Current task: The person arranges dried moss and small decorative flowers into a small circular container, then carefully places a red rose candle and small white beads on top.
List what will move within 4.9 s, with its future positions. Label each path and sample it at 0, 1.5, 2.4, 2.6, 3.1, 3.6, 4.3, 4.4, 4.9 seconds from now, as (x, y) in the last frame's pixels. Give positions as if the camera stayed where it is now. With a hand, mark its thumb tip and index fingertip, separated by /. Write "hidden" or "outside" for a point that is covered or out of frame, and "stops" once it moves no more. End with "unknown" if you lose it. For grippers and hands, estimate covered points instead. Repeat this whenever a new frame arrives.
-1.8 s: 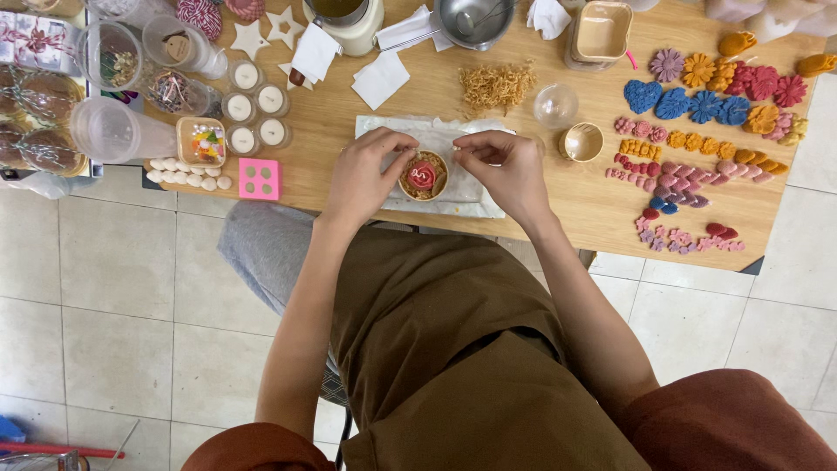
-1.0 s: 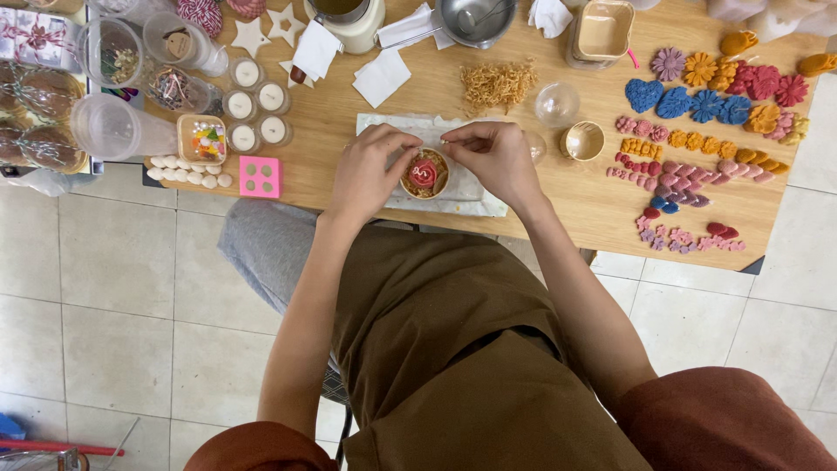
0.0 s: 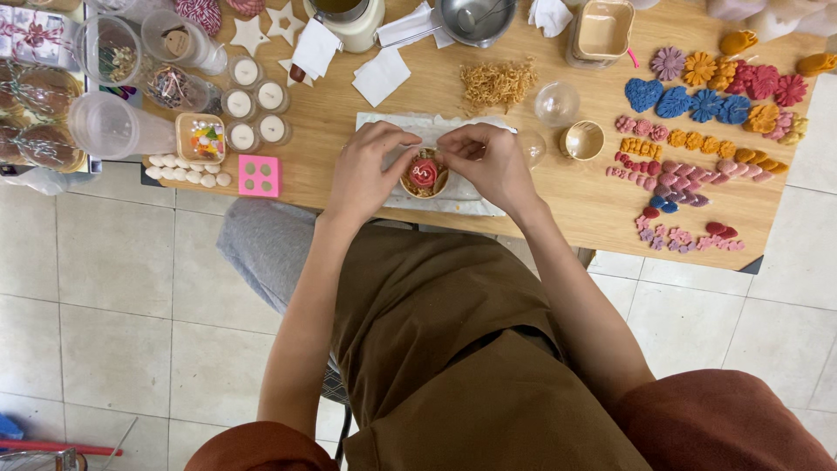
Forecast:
left hand: (414, 152)/(414, 142) (412, 156)/(411, 151) (412, 158)/(410, 151) (408, 156)/(406, 149) (388, 192)/(392, 151) (405, 220)/(371, 172) (371, 171)/(363, 140) (371, 167)/(363, 134) (354, 178)/(345, 154)
right hand: (441, 158)/(445, 145) (440, 161)/(439, 147) (442, 162)/(435, 148) (442, 162)/(438, 149) (467, 173)/(456, 156) (448, 179)/(433, 142) (448, 199)/(436, 164) (447, 201)/(435, 167) (464, 191)/(459, 154)

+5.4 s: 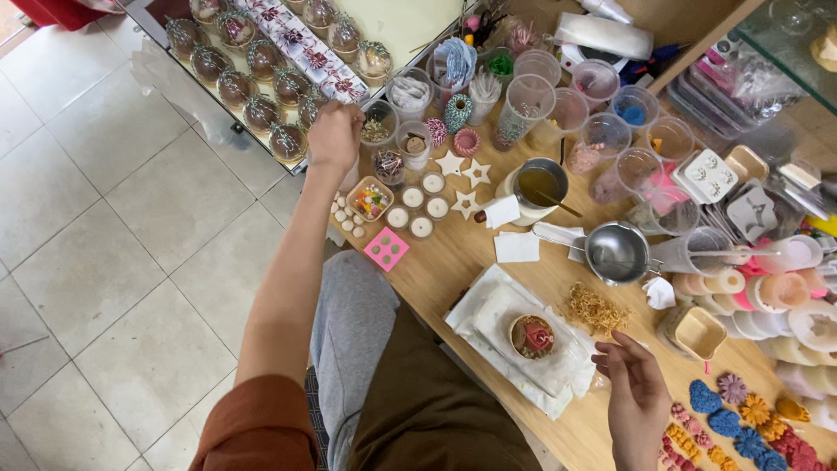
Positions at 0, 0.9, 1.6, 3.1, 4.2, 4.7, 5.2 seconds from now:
small round paper cup with red rose candle: (531, 336) (531, 336) (531, 336) (553, 339) stops
small white dried flower sprig: hidden (374, 118) (585, 326) (594, 352) (580, 345) stops
left hand: (355, 124)/(361, 119) (372, 112)/(371, 109) (564, 300)/(560, 291) (565, 377)/(579, 320) (560, 370)/(579, 323) stops
right hand: (615, 356)/(615, 337) (603, 328)/(602, 312) (580, 363)/(601, 335) (601, 361)/(608, 360) (590, 356)/(589, 348) stops

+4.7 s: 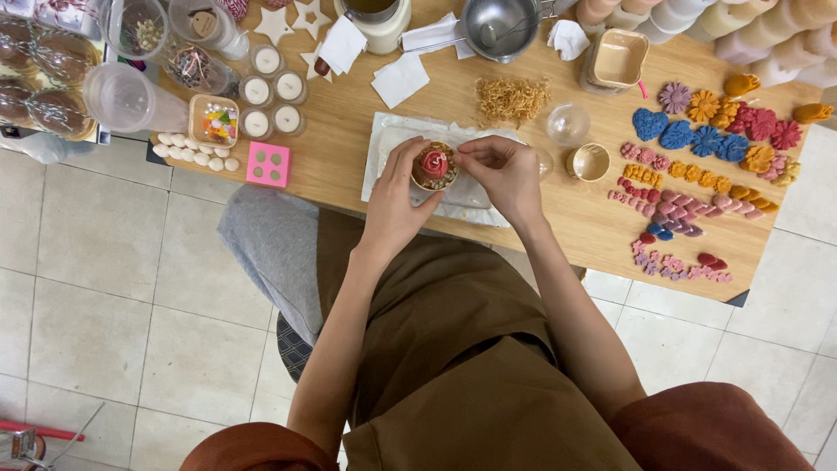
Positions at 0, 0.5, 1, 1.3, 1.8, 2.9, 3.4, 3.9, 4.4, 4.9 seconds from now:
small round paper cup with red rose candle: (434, 166) (433, 166) (433, 166) (430, 167) (429, 167) (430, 165) (417, 175) stops
left hand: (442, 195)/(427, 141) (441, 194)/(426, 140) (440, 194)/(424, 140) (439, 193)/(423, 143) (437, 194)/(424, 146) (434, 197)/(418, 144) (373, 190)/(337, 139) (87, 81)/(83, 72) (134, 44)/(129, 36) (49, 11)/(51, 5)
right hand: (459, 158)/(461, 150) (460, 163)/(460, 154) (472, 156)/(467, 152) (463, 165)/(461, 163) (457, 163)/(454, 150) (463, 170)/(453, 152) (465, 161)/(463, 131) (476, 139)/(476, 112) (468, 138)/(469, 113) (454, 138)/(453, 113)

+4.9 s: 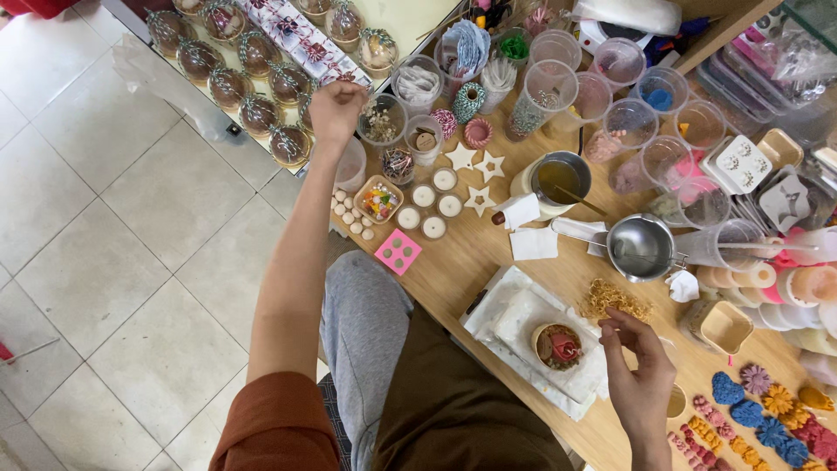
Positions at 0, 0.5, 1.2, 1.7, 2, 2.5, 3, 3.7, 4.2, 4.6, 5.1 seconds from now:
white dried flower cluster: (370, 107) (370, 112) (572, 300) (650, 346) (653, 346) (641, 336) (594, 326) (569, 337) (569, 340) (566, 338) (558, 332)
left hand: (361, 88)/(364, 86) (363, 87)/(363, 84) (557, 300)/(562, 290) (444, 125)/(441, 108) (435, 119)/(435, 111) (431, 104)/(437, 101) (468, 233)/(468, 231) (524, 346)/(532, 326) (530, 344)/(567, 326) (523, 344)/(535, 319) (530, 348)/(543, 323)
right hand: (605, 333)/(611, 314) (614, 339)/(618, 322) (578, 317)/(586, 296) (659, 358)/(668, 342) (661, 359)/(668, 343) (653, 344)/(655, 330) (604, 344)/(606, 331) (579, 345)/(578, 334) (578, 349)/(578, 335) (577, 345)/(577, 332) (569, 339)/(568, 327)

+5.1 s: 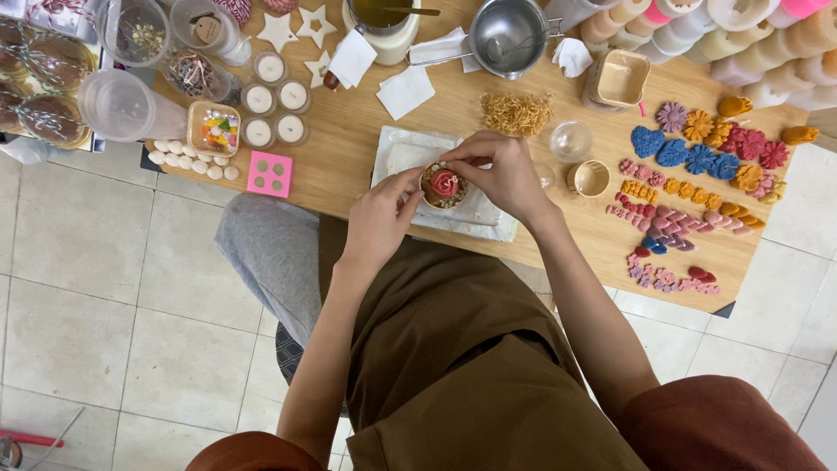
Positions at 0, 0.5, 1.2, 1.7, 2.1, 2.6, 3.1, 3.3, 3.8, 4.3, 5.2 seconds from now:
small round paper cup with red rose candle: (443, 186) (447, 186) (447, 186) (447, 186) (447, 186) (450, 186) (452, 187) (452, 187) (459, 182) (465, 183) (468, 182)
left hand: (421, 194)/(422, 164) (421, 190)/(437, 164) (405, 190)/(405, 173) (440, 234)/(441, 221) (438, 224)/(423, 192) (450, 215)/(436, 147) (472, 211)/(426, 151) (453, 220)/(425, 156) (475, 201)/(438, 159) (484, 206)/(444, 169) (477, 208)/(445, 173)
right hand: (451, 166)/(444, 154) (462, 168)/(451, 155) (482, 175)/(478, 153) (476, 252)/(473, 231) (494, 239)/(491, 230) (522, 212)/(517, 205) (514, 191)/(511, 180) (518, 172)/(517, 161) (519, 203)/(521, 186) (512, 211)/(508, 201) (494, 207)/(495, 192)

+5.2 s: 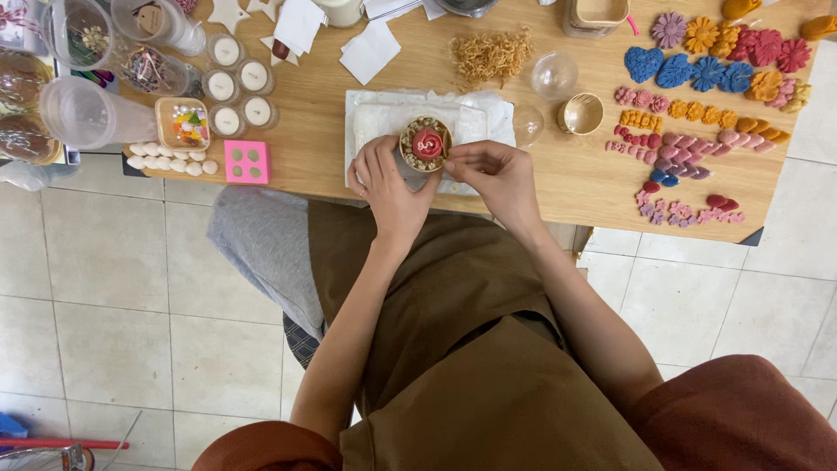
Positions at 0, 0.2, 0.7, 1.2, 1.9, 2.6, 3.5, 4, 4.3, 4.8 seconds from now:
small round paper cup with red rose candle: (425, 145) (425, 144) (423, 143) (421, 146) (402, 157) (317, 168) stops
left hand: (439, 171)/(398, 138) (440, 171)/(397, 137) (437, 173)/(395, 137) (437, 173)/(395, 137) (427, 186)/(380, 143) (46, 81)/(36, 70) (25, 56)/(33, 57) (19, 41)/(29, 47) (47, 32)/(52, 18) (74, 46)/(71, 35)
right hand: (453, 167)/(453, 151) (456, 168)/(457, 149) (444, 167)/(454, 147) (445, 169)/(453, 162) (456, 178)/(461, 172) (444, 111)/(446, 107) (445, 88)/(446, 84) (444, 89)/(444, 83) (464, 98)/(464, 90) (462, 99)/(464, 92)

